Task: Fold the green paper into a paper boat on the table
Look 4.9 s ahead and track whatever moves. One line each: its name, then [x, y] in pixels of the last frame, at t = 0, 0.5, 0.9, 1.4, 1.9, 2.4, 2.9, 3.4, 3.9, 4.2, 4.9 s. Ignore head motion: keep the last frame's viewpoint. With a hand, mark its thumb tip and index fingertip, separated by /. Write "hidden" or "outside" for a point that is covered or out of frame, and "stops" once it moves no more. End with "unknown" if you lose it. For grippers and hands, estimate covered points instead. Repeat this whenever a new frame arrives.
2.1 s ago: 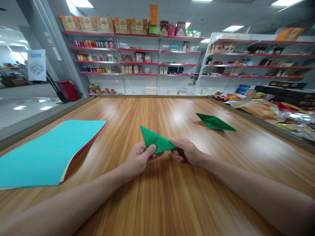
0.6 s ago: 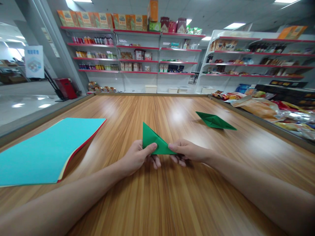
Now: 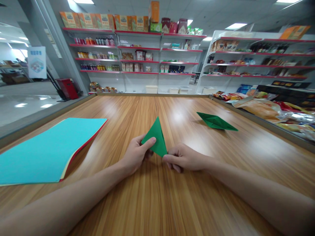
green folded paper: [157, 138] [160, 140] [159, 138] [159, 132] [160, 134] [166, 135] [169, 141] stops
left hand: [157, 138]/[154, 145] [157, 141]/[155, 133] [151, 135]/[155, 138] [147, 131]/[152, 129] [154, 138]/[152, 140] [158, 143]/[149, 142] [159, 144]/[152, 142] [159, 145]/[152, 146] [154, 137]/[151, 146] [163, 148]/[152, 158] [160, 147]/[150, 158]
right hand: [162, 158]/[172, 169] [164, 151]/[170, 147] [170, 143]/[167, 145] [171, 138]/[169, 142] [176, 137]/[169, 129] [167, 149]/[162, 145] [169, 145]/[165, 144] [171, 142]/[165, 140] [171, 143]/[168, 141] [169, 148]/[166, 147] [169, 146]/[166, 146]

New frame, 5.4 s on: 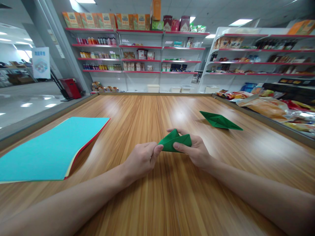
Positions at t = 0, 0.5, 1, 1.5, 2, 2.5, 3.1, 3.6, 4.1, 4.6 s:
green folded paper: [174, 141] [174, 141] [174, 140] [173, 141] [174, 142] [174, 143] [167, 154] [163, 148] [165, 148] [163, 151]
left hand: [160, 147]/[155, 158] [165, 150]/[155, 157] [160, 147]/[156, 158] [165, 151]/[155, 158] [164, 150]/[152, 161] [164, 150]/[154, 161] [168, 153]/[162, 164] [168, 147]/[166, 155] [163, 140]/[161, 152] [165, 142]/[162, 153]
right hand: [174, 145]/[171, 145] [174, 146]/[172, 149] [173, 147]/[171, 148] [173, 149]/[173, 152] [173, 148]/[173, 150] [173, 148]/[171, 149] [168, 156]/[171, 158] [170, 147]/[176, 149] [170, 148]/[177, 152] [178, 138]/[182, 159]

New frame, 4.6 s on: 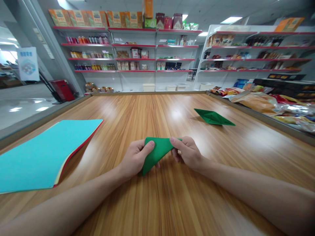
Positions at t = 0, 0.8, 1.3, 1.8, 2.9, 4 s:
green folded paper: [157, 151] [162, 163] [163, 155] [161, 149] [154, 142] [165, 173]
left hand: [158, 142]/[156, 153] [161, 158]/[161, 167] [161, 154]/[165, 160] [159, 150]/[161, 158] [155, 147]/[151, 161] [163, 165]/[151, 185]
right hand: [171, 137]/[177, 158] [164, 150]/[172, 170] [164, 149]/[166, 170] [164, 152]/[167, 172] [165, 157]/[184, 176] [167, 146]/[178, 167]

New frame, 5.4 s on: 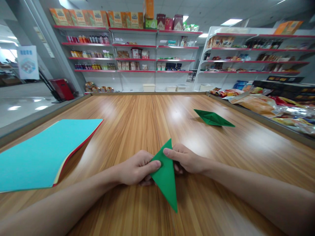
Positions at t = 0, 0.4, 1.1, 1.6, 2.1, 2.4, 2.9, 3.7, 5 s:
green folded paper: [166, 172] [166, 171] [165, 166] [164, 161] [164, 159] [160, 153] [162, 153] [158, 145] [157, 146]
left hand: [162, 163]/[149, 183] [162, 162]/[150, 181] [163, 159]/[152, 177] [162, 158]/[152, 176] [160, 155]/[154, 173] [156, 149]/[149, 165] [158, 150]/[151, 166] [153, 143]/[146, 159] [153, 136]/[142, 154]
right hand: [164, 150]/[175, 171] [166, 153]/[178, 172] [167, 156]/[179, 173] [166, 156]/[177, 174] [165, 157]/[178, 176] [166, 159]/[178, 177] [164, 159]/[177, 177] [163, 160]/[178, 185] [164, 157]/[177, 184]

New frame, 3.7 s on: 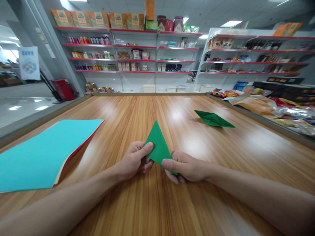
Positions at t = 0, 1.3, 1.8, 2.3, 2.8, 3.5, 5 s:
green folded paper: [158, 146] [158, 147] [162, 156] [163, 167] [165, 177] [163, 178] [161, 155]
left hand: [154, 144]/[146, 160] [153, 137]/[142, 155] [157, 144]/[145, 162] [160, 150]/[147, 169] [163, 158]/[145, 176] [165, 165]/[156, 181] [158, 145]/[151, 163]
right hand: [164, 161]/[178, 186] [165, 158]/[177, 185] [163, 169]/[177, 181] [165, 160]/[175, 180] [165, 155]/[174, 167] [168, 144]/[179, 165] [162, 167]/[172, 183]

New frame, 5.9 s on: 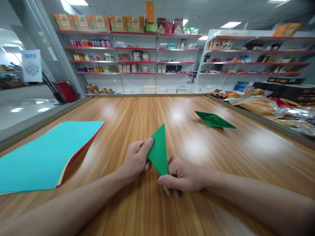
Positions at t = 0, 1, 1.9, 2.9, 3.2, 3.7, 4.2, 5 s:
green folded paper: [159, 151] [162, 160] [162, 171] [157, 171] [160, 173] [163, 165] [161, 159] [158, 143]
left hand: [155, 139]/[151, 156] [160, 146]/[155, 166] [163, 152]/[156, 170] [161, 152]/[157, 171] [163, 154]/[155, 171] [161, 146]/[152, 165] [158, 142]/[146, 161] [155, 140]/[151, 134]
right hand: [158, 179]/[171, 199] [163, 181]/[167, 190] [167, 149]/[178, 164] [164, 165]/[174, 188] [163, 170]/[173, 191] [163, 164]/[168, 186] [158, 180]/[168, 190] [161, 168]/[179, 177]

